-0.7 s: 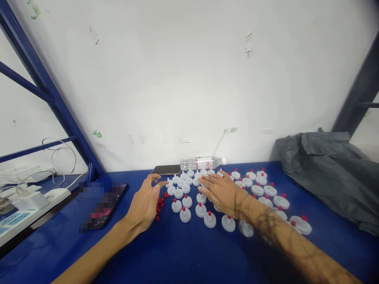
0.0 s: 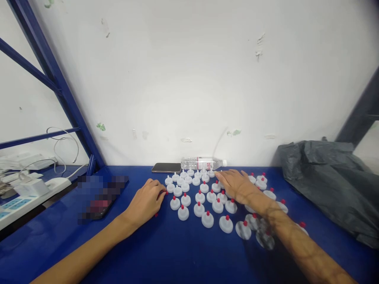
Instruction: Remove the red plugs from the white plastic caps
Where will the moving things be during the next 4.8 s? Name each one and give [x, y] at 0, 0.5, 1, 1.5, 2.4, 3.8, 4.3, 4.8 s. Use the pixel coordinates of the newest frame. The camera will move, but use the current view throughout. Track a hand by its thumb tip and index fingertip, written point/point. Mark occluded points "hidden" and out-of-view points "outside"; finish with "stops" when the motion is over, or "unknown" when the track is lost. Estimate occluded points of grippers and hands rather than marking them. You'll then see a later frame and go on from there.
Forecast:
white plastic cap: hidden hidden [198, 187] [184, 193] [182, 193] hidden hidden hidden
small red plug: hidden [167, 193] [171, 186] [173, 189] [177, 194] hidden hidden hidden
left hand: [164, 191]/[167, 193] [165, 192]/[165, 196] [172, 188]/[176, 186] [176, 198]/[182, 195] [176, 196]/[179, 194] [168, 191]/[166, 191] [167, 194]/[169, 195] [166, 195]/[168, 195]
right hand: [218, 175]/[215, 176] [217, 169]/[214, 166] [199, 189]/[195, 191] [187, 203]/[184, 204] [190, 198]/[183, 204] [217, 173]/[214, 167] [215, 179]/[213, 173] [216, 177]/[213, 172]

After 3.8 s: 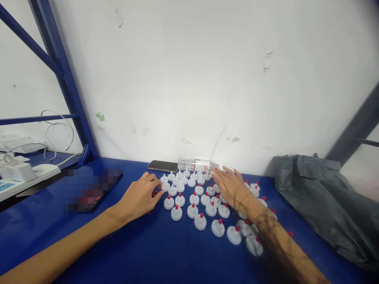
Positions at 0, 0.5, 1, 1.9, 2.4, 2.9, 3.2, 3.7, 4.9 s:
white plastic cap: [207, 177] [207, 177] [207, 177] [201, 176] [178, 191] [175, 189] [175, 191] [174, 196] hidden
left hand: [162, 189]/[160, 190] [161, 193]/[163, 194] [160, 193]/[162, 193] [166, 189]/[168, 189] [173, 193]/[172, 192] [172, 191]/[172, 190] [169, 194]/[172, 196] [170, 195]/[166, 210] [155, 192]/[155, 196]
right hand: [214, 177]/[211, 170] [211, 183]/[209, 176] [212, 180]/[209, 175] [200, 178]/[200, 172] [183, 204]/[175, 203] [183, 200]/[172, 198] [181, 201]/[171, 200] [188, 202]/[172, 208] [186, 199]/[183, 182]

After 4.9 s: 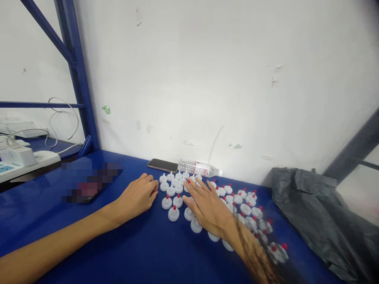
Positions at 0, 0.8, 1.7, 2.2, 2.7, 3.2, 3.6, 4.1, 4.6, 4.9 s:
left hand: [154, 190]/[154, 194] [158, 191]/[158, 193] [167, 193]/[169, 193] [166, 192]/[170, 193] [167, 192]/[171, 192] [166, 194]/[169, 200] [169, 192]/[171, 195] [147, 226]/[151, 221] [169, 184]/[167, 188] [166, 187]/[170, 186]
right hand: [185, 200]/[183, 183] [189, 183]/[189, 192] [176, 199]/[170, 190] [175, 201]/[170, 191] [175, 199]/[168, 194] [176, 199]/[171, 206] [181, 198]/[167, 195] [202, 185]/[192, 173] [202, 180]/[197, 177] [198, 183]/[195, 184]

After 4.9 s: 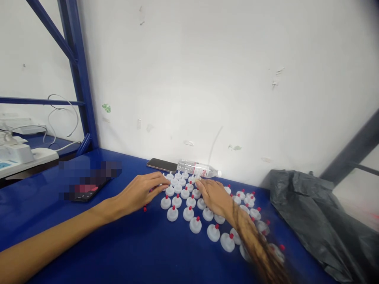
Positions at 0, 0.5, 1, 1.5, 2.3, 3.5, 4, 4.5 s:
white plastic cap: hidden [189, 184] [175, 190] [174, 191] [171, 193] hidden hidden hidden
left hand: [166, 187]/[170, 186] [168, 187]/[171, 187] [170, 192]/[173, 191] [167, 191]/[171, 193] [168, 188]/[165, 198] [158, 187]/[156, 192] [170, 183]/[169, 187] unknown
right hand: [198, 183]/[194, 184] [190, 186]/[186, 185] [179, 196]/[174, 195] [176, 199]/[173, 199] [180, 199]/[167, 195] [197, 172]/[196, 176] [184, 194]/[177, 190] [177, 201]/[172, 197]

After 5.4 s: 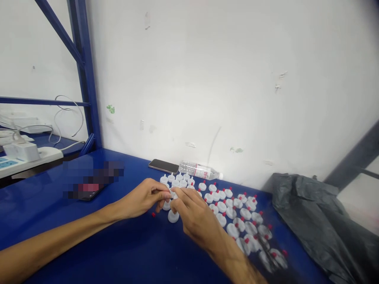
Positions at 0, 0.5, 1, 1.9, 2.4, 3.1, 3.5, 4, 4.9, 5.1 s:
white plastic cap: [174, 195] [187, 186] hidden hidden hidden hidden hidden hidden hidden hidden
white plastic cap: hidden hidden hidden hidden [193, 176] [177, 192] [174, 189] [174, 192] hidden hidden
small red plug: hidden hidden hidden [162, 192] hidden hidden [171, 188] [169, 191] [197, 176] hidden
left hand: [175, 193]/[166, 208] [168, 202]/[164, 202] [159, 218]/[158, 219] [164, 198]/[166, 200] [167, 184]/[171, 184] [169, 190]/[174, 190] [168, 188]/[173, 190] [169, 189]/[172, 196] [158, 190]/[155, 193] [155, 190]/[156, 195]
right hand: [184, 204]/[171, 210] [195, 195]/[182, 188] [199, 183]/[196, 171] [197, 182]/[193, 177] [192, 180]/[189, 173] [179, 199]/[171, 187] [180, 198]/[173, 194] [186, 199]/[172, 200] [193, 188]/[193, 178] [191, 190]/[191, 180]

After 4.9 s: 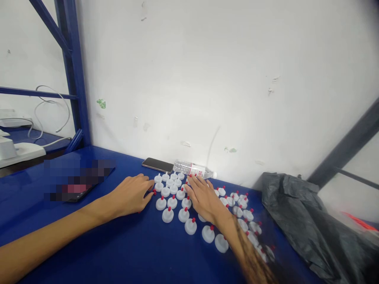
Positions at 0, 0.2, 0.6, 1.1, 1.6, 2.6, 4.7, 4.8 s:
white plastic cap: hidden hidden hidden [178, 181] [189, 183] [171, 191] hidden hidden
small red plug: [155, 192] [155, 192] [155, 192] hidden hidden [164, 189] hidden hidden
left hand: [150, 190]/[148, 193] [148, 190]/[148, 195] [151, 189]/[152, 192] [153, 193]/[154, 196] [158, 190]/[159, 192] [162, 191]/[165, 192] [153, 192]/[155, 194] [153, 190]/[155, 192]
right hand: [188, 188]/[187, 177] [185, 189]/[185, 179] [182, 187]/[178, 180] [176, 182]/[174, 181] [186, 183]/[181, 179] [174, 197]/[164, 191] [177, 186]/[172, 183] [174, 187]/[172, 185]

